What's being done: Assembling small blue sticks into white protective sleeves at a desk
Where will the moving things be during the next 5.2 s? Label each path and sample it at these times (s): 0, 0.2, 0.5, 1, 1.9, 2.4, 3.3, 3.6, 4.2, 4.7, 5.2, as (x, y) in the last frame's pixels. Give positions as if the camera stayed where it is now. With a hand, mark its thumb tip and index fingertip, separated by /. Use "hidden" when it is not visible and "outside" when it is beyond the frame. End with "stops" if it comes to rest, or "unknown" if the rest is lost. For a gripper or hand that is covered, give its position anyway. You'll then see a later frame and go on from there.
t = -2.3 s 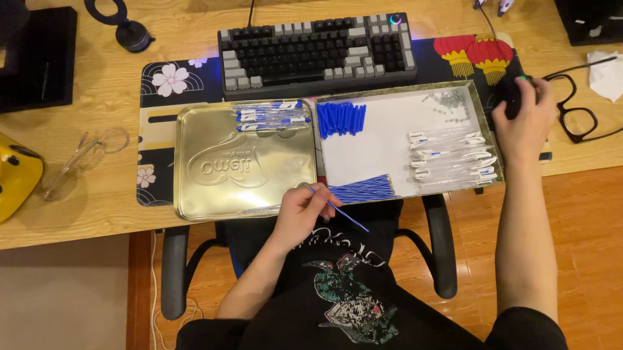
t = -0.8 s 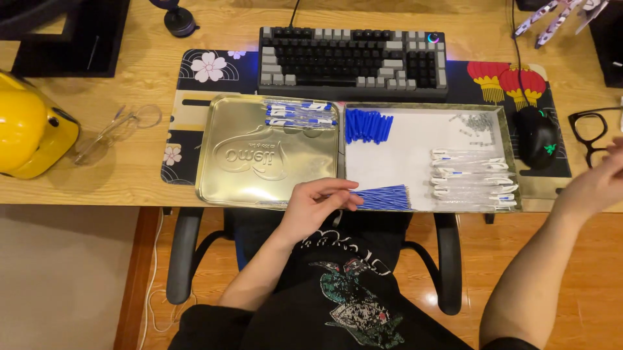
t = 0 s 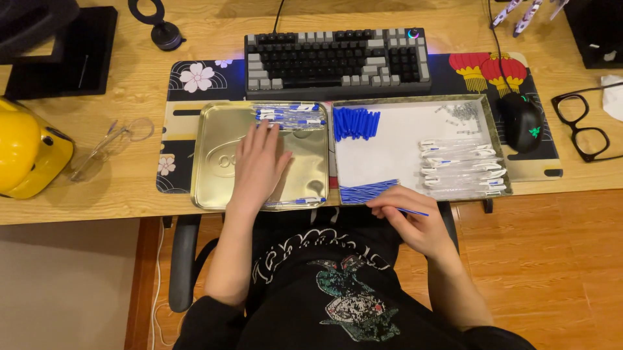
thin blue pen refill: (401, 209) (404, 210) (404, 211) (397, 209) (393, 213) (403, 215) (400, 171) (417, 148) (385, 141) (363, 137) (385, 151)
clear pen with white clip: (291, 125) (291, 125) (294, 141) (306, 172) (341, 206) (340, 206) (350, 218) (350, 230) (359, 229) (355, 221) (323, 173)
short blue pen plunger: hidden hidden hidden hidden hidden hidden (365, 187) (375, 167) (354, 118) hidden hidden
left hand: (290, 155)/(278, 130) (293, 156)/(281, 132) (286, 155)/(278, 142) (313, 176)/(310, 165) (351, 212)/(351, 196) (346, 204)/(347, 198) (352, 208)/(365, 217) (355, 216)/(372, 211) (363, 220)/(377, 209) (359, 218)/(367, 203) (307, 172)/(299, 157)
right hand: (383, 206)/(368, 206) (387, 206)/(372, 206) (386, 208)/(372, 206) (383, 204)/(367, 195) (385, 213)/(359, 211) (408, 213)/(376, 205) (370, 172)/(367, 176) (380, 150)/(377, 152) (357, 123)/(358, 118) (352, 143)/(348, 136) (354, 208)/(341, 173)

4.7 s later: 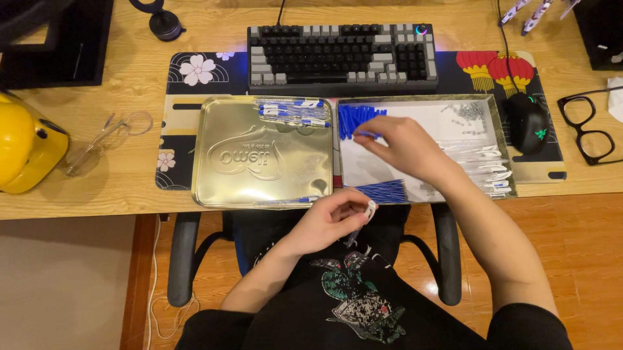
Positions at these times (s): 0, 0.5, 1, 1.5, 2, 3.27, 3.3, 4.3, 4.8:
thin blue pen refill: (370, 134) (393, 150) (420, 169) (437, 127) (404, 145) (548, 95) (545, 96) (517, 138) (551, 135)
clear pen with white clip: (361, 221) (331, 172) (363, 164) (398, 124) (379, 121) (531, 81) (530, 83) (492, 136) (525, 119)
thin blue pen refill: hidden hidden hidden (363, 170) (359, 160) (375, 174) (377, 177) hidden hidden
left hand: (365, 218)/(372, 202) (312, 170)/(304, 154) (323, 171)/(326, 160) (352, 189)/(357, 180) (349, 187)/(354, 177) (362, 180)/(360, 173) (362, 180)/(360, 175) (385, 210)/(375, 190) (384, 210)/(381, 185)
right hand: (358, 140)/(354, 133) (360, 207)/(347, 171) (380, 171)/(373, 156) (389, 129)/(391, 123) (377, 141)/(365, 131) (515, 97)/(519, 107) (515, 99)/(520, 112) (495, 148)/(497, 149) (518, 134)/(520, 128)

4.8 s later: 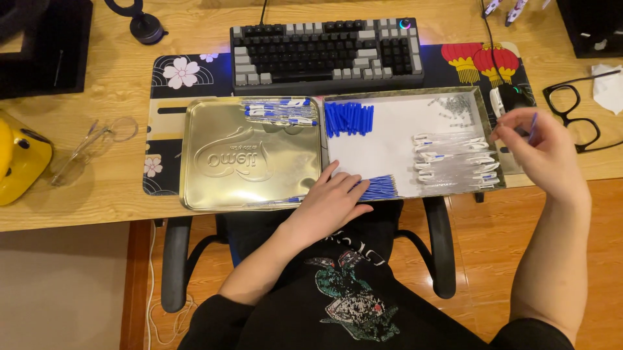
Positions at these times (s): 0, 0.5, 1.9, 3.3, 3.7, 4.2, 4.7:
thin blue pen refill: (532, 128) (483, 151) (494, 153) (387, 222) (381, 215) (396, 211) (400, 213)
clear pen with white clip: (500, 115) (452, 157) stops
clear pen with white clip: (281, 121) (281, 121) (285, 141) (342, 190) (335, 186) (339, 202) (337, 195)
left hand: (371, 209)/(367, 184) (289, 165)/(285, 140) (284, 146)/(273, 138) (334, 187)/(338, 174) (332, 188)/(330, 172) (341, 203)/(338, 189) (338, 194)/(337, 183)
right hand: (500, 128)/(502, 123) (460, 165)/(456, 163) (468, 161)/(464, 160) (360, 208)/(345, 199) (358, 202)/(343, 194) (373, 203)/(351, 203) (375, 205)/(354, 201)

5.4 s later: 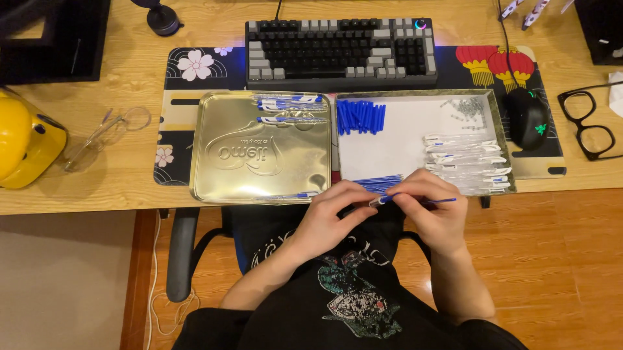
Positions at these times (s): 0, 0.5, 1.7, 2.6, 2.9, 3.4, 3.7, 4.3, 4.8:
thin blue pen refill: (428, 201) (423, 151) hidden (397, 180) (425, 153) (513, 121) (428, 148) (515, 85) (502, 91)
clear pen with white clip: (362, 207) (355, 205) (359, 206) (346, 173) (389, 154) (473, 107) (421, 119) (508, 69) (485, 82)
short blue pen plunger: (386, 198) (377, 169) (353, 112) hidden hidden hidden hidden hidden hidden
thin blue pen refill: hidden hidden hidden hidden hidden (376, 164) (371, 157) (374, 178) hidden
left hand: (374, 210)/(376, 197) (357, 194)/(370, 196) (364, 202)/(372, 196) (336, 172)/(330, 149) (354, 181)/(356, 170) (354, 183)/(360, 175) (351, 179)/(356, 173) (366, 178)/(361, 178) (390, 194)/(380, 179)
right hand: (392, 193)/(387, 190) (388, 148)/(383, 154) (359, 119)/(359, 112) (374, 191)/(361, 165) (384, 162)/(386, 149) (467, 114)/(464, 116) (398, 142)/(386, 132) (489, 94)/(492, 107) (487, 95)/(512, 113)

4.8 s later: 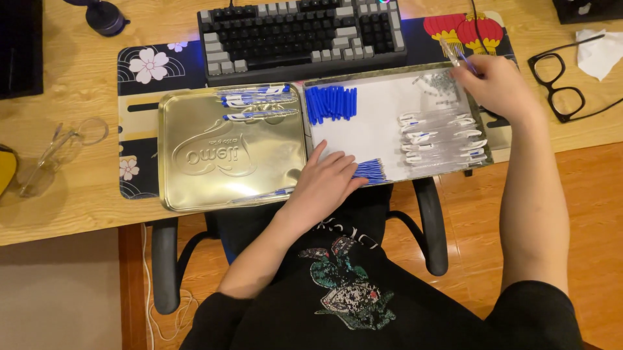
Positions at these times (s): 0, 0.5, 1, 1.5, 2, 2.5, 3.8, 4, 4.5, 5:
thin blue pen refill: (469, 65) (449, 97) (448, 100) (450, 97) (450, 95) (451, 93) (405, 171) (384, 214) (357, 215) (373, 190)
clear pen with white clip: (452, 56) (433, 105) (433, 116) stops
clear pen with white clip: (259, 115) (259, 115) (259, 115) (259, 115) (259, 115) (259, 115) (302, 148) (315, 180) (305, 171) (321, 182)
left hand: (367, 184)/(355, 169) (362, 191)/(353, 170) (359, 194)/(354, 172) (323, 177)/(325, 154) (263, 151)/(247, 127) (265, 134)/(244, 105) (286, 166)/(284, 149) (307, 169)/(304, 165) (297, 163)/(296, 162) (322, 189)/(318, 174)
right hand: (455, 70)/(481, 87) (442, 111)/(436, 107) (436, 113)/(436, 116) (436, 101)/(446, 110) (437, 98)/(446, 109) (439, 95)/(443, 100) (384, 170)/(367, 163) (356, 211)/(336, 199) (327, 200)/(314, 186) (351, 189)/(329, 187)

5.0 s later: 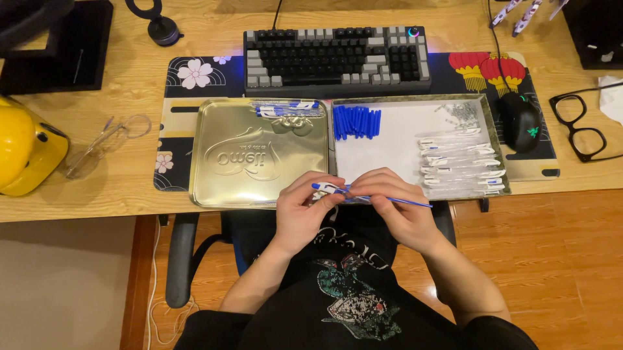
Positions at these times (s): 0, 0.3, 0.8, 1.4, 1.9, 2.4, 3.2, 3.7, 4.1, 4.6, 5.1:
thin blue pen refill: (393, 199) (419, 191) (363, 185) (385, 183) (381, 171) (347, 184) (387, 196) (419, 205) hidden hidden hidden
clear pen with white clip: (343, 192) (335, 190) (336, 186) (345, 193) (340, 186) (331, 179) (342, 202) (347, 198) (345, 197) (340, 194) (336, 191)
short blue pen plunger: hidden hidden hidden hidden hidden hidden hidden (374, 191) (367, 117) (355, 122) hidden
left hand: (344, 195)/(342, 182) (342, 188)/(341, 175) (344, 192)/(340, 179) (356, 198)/(355, 186) (333, 178)/(350, 182) (336, 182)/(333, 171) (346, 205)/(346, 192) (350, 201)/(350, 189) (351, 198)/(352, 189) (348, 197)/(350, 185) (331, 186)/(330, 157)
right hand: (373, 196)/(352, 193) (397, 186)/(367, 194) (365, 189)/(352, 174) (362, 187)/(362, 181) (381, 174)/(364, 159) (359, 194)/(344, 182) (373, 206)/(363, 207) (373, 193)/(372, 186) (370, 119)/(365, 110) (364, 122)/(359, 120) (354, 187)/(345, 172)

